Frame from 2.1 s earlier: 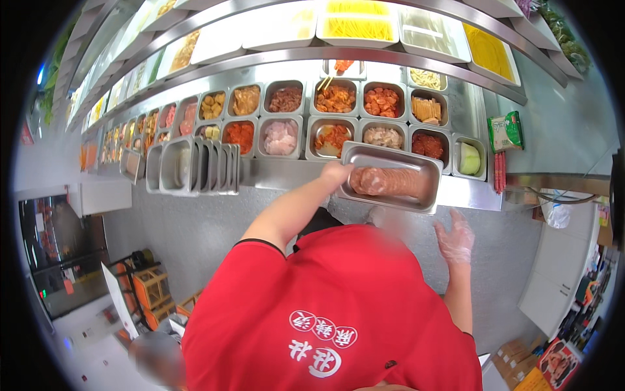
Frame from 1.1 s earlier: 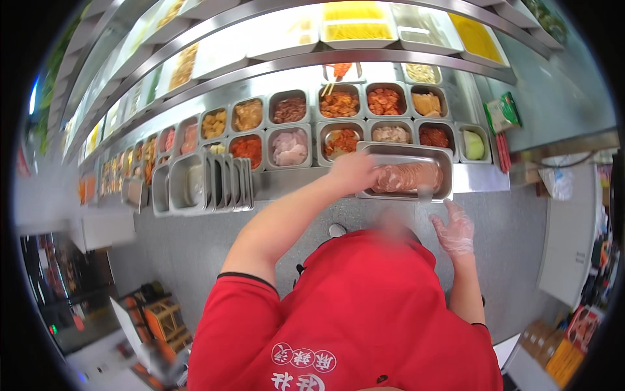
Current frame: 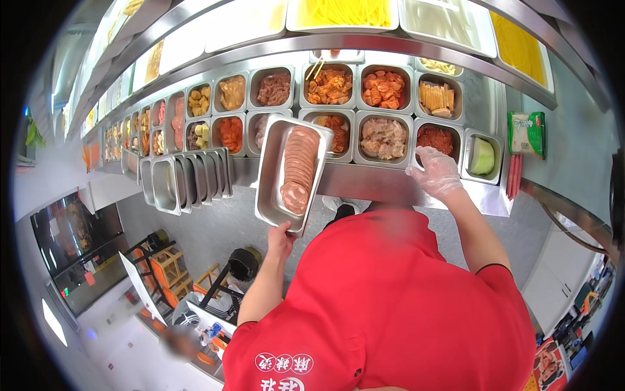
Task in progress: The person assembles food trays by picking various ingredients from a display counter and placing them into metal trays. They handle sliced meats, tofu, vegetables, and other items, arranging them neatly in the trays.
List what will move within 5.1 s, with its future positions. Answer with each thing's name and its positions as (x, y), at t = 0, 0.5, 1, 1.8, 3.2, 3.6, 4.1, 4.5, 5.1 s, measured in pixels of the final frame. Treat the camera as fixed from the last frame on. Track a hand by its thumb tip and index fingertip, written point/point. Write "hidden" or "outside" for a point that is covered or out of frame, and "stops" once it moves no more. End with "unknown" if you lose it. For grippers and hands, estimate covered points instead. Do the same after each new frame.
long steel tray of sliced meat: (292, 173) (270, 174) (268, 170) (266, 168) (274, 168) (400, 169) (487, 141) (486, 132) (486, 132)
square steel tray: (482, 156) (482, 156) (482, 156) (483, 157) (486, 154) (502, 209) (503, 252) (507, 238) (473, 220)
bunch of pale green melon slices: (481, 156) (481, 156) (481, 156) (485, 154) (485, 157) (495, 214) (497, 256) (503, 242) (469, 225)
left hand: (288, 221)/(288, 216) (287, 216)/(290, 213) (280, 207)/(288, 205) (268, 208)/(280, 210) (272, 212)/(273, 208) (356, 202)/(358, 190) (469, 165)/(470, 163) (474, 168)/(474, 173) (453, 221)/(452, 203)
right hand: (410, 169)/(421, 155) (405, 193)/(418, 177) (407, 202)/(423, 177) (464, 166)/(470, 165) (500, 144)/(497, 137) (523, 219)/(523, 212) (520, 254)/(517, 253) (524, 233)/(524, 237) (512, 226)/(508, 210)

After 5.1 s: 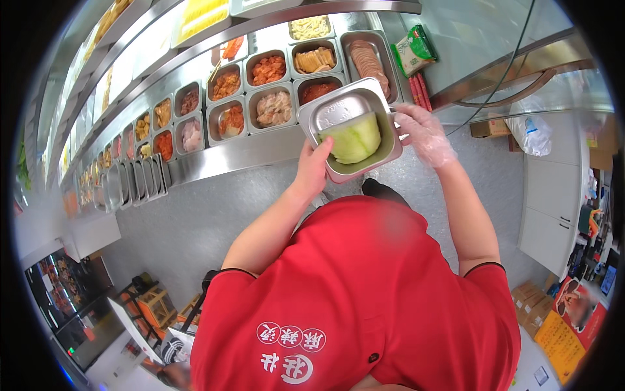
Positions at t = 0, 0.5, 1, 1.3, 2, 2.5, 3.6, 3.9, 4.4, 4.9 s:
square steel tray: (351, 130) (331, 144) (336, 144) (334, 134) (329, 138) (324, 138) (326, 132) (323, 130) (297, 132) (227, 169)
bunch of pale green melon slices: (353, 139) (331, 153) (333, 152) (331, 143) (326, 147) (323, 147) (326, 140) (323, 135) (297, 136) (229, 173)
left hand: (330, 139)/(331, 128) (314, 154)/(312, 140) (317, 149)/(314, 138) (313, 140)/(312, 132) (311, 143)/(309, 137) (304, 138)/(308, 134) (310, 138)/(305, 131) (308, 136)/(303, 129) (277, 137)/(282, 132) (207, 178)/(220, 169)
right hand: (400, 117)/(396, 110) (375, 176)/(369, 157) (370, 179)/(363, 158) (371, 175)/(362, 150) (370, 185)/(355, 162) (367, 194)/(346, 160) (371, 176)/(361, 156) (375, 164)/(365, 153) (352, 156)/(327, 139) (253, 176)/(249, 155)

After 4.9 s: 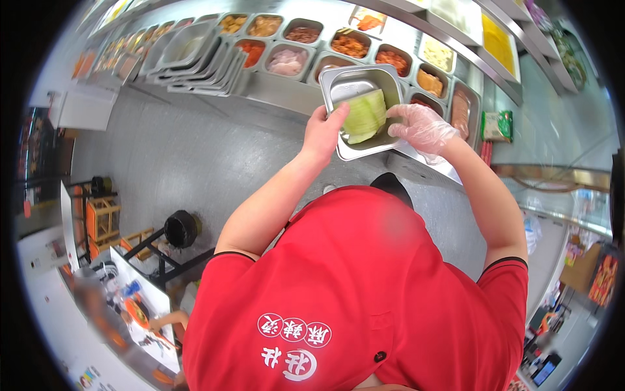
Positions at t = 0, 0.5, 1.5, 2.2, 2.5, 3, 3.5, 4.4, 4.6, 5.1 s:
square steel tray: (363, 110) (263, 74) (96, 72) (108, 57) (111, 56) (110, 70) (99, 74) (107, 73) stops
bunch of pale green melon slices: (362, 115) (248, 92) (89, 74) (96, 72) (99, 71) (102, 70) (89, 66) (116, 51) stops
left hand: (343, 103)/(344, 106) (242, 76)/(249, 81) (89, 75)/(94, 80) (114, 67)/(104, 59) (116, 67)/(107, 59) (105, 72)/(110, 76) (94, 75)/(102, 77) (112, 66)/(114, 65) (129, 46)/(132, 43) (141, 39)/(144, 34)
right hand: (393, 134)/(391, 114) (293, 95)/(264, 61) (100, 74)/(94, 67) (129, 51)/(123, 56) (133, 54)/(127, 57) (111, 74)/(109, 64) (94, 64)/(100, 62) (117, 52)/(126, 50) stops

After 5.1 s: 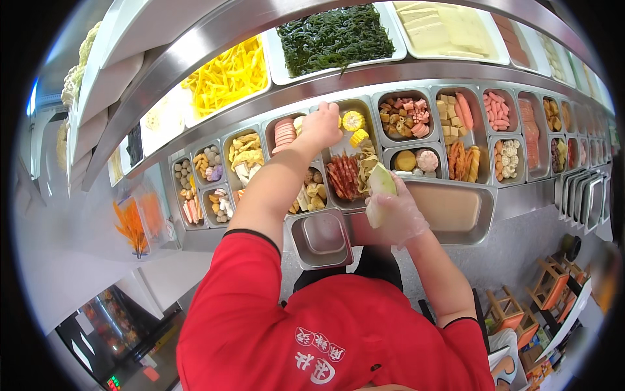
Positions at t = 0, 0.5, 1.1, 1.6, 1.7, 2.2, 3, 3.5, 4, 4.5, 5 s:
bunch of pale green melon slices: (380, 194) (367, 175) (332, 121) (334, 133) stops
yellow corn cob piece: (337, 121) (349, 121) hidden hidden hidden hidden hidden (350, 121) stops
left hand: (338, 128)/(332, 114) (346, 120)/(335, 106) (274, 222)/(266, 213) (270, 229)/(263, 220) (270, 230)/(263, 221) (270, 238)/(265, 231) (275, 241)/(269, 234) (275, 240)/(270, 233) (278, 235)/(273, 227) stops
right hand: (375, 195)/(382, 169) (359, 170)/(368, 155) (331, 136)/(349, 110) (353, 135)/(355, 115) (356, 136)/(355, 120) (361, 125)/(359, 111) (362, 128)/(358, 112) (370, 128)/(365, 110) (367, 137)/(368, 118) (364, 136)/(367, 124) (367, 146)/(362, 137)

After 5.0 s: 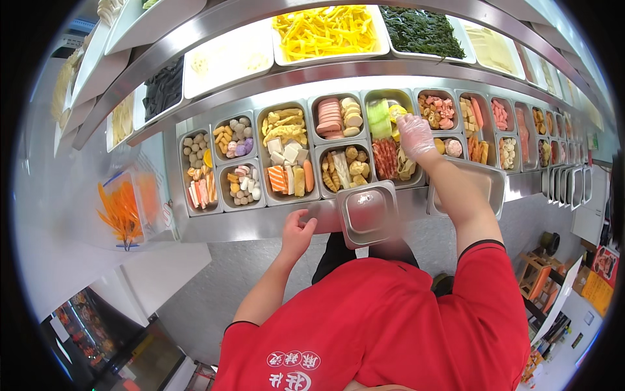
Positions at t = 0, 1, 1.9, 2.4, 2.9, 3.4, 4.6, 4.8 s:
square steel tray: (368, 213) (368, 213) (368, 212) (460, 238) (531, 198) (577, 165) (572, 183) (571, 182)
left hand: (314, 220)/(306, 212) (314, 225)/(306, 217) (344, 210)/(341, 213) (432, 236)/(433, 236) (528, 190)/(526, 190) (570, 173)/(570, 175) (570, 197)/(569, 201) (571, 197)/(568, 201)
right hand: (405, 132)/(402, 124) (412, 121)/(406, 107) (480, 245)/(491, 228) (482, 286)/(490, 275) (507, 287)/(512, 279) (570, 247)/(571, 245) (582, 175)/(582, 161) (582, 175)/(582, 163)

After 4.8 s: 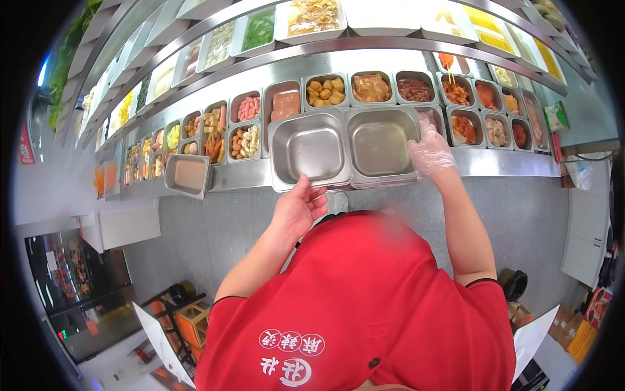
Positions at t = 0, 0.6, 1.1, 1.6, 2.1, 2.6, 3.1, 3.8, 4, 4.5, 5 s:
left hand: (302, 173)/(313, 184) (251, 158)/(250, 164) (280, 152)/(276, 142) (288, 151)/(278, 150) (269, 135)/(273, 149) (238, 143)/(250, 150) (330, 234)/(332, 241) (461, 190)/(454, 189) (487, 180)/(482, 179) (477, 159)/(471, 158) (490, 202)/(483, 206)
right hand: (414, 141)/(422, 120) (409, 141)/(416, 130) (419, 135)/(424, 115) (405, 138)/(422, 114) (405, 131)/(423, 115) (437, 139)/(448, 134) (483, 234)/(486, 232) (511, 236)/(512, 237) (519, 240)/(519, 243) (532, 176)/(534, 176) (535, 157)/(533, 150)

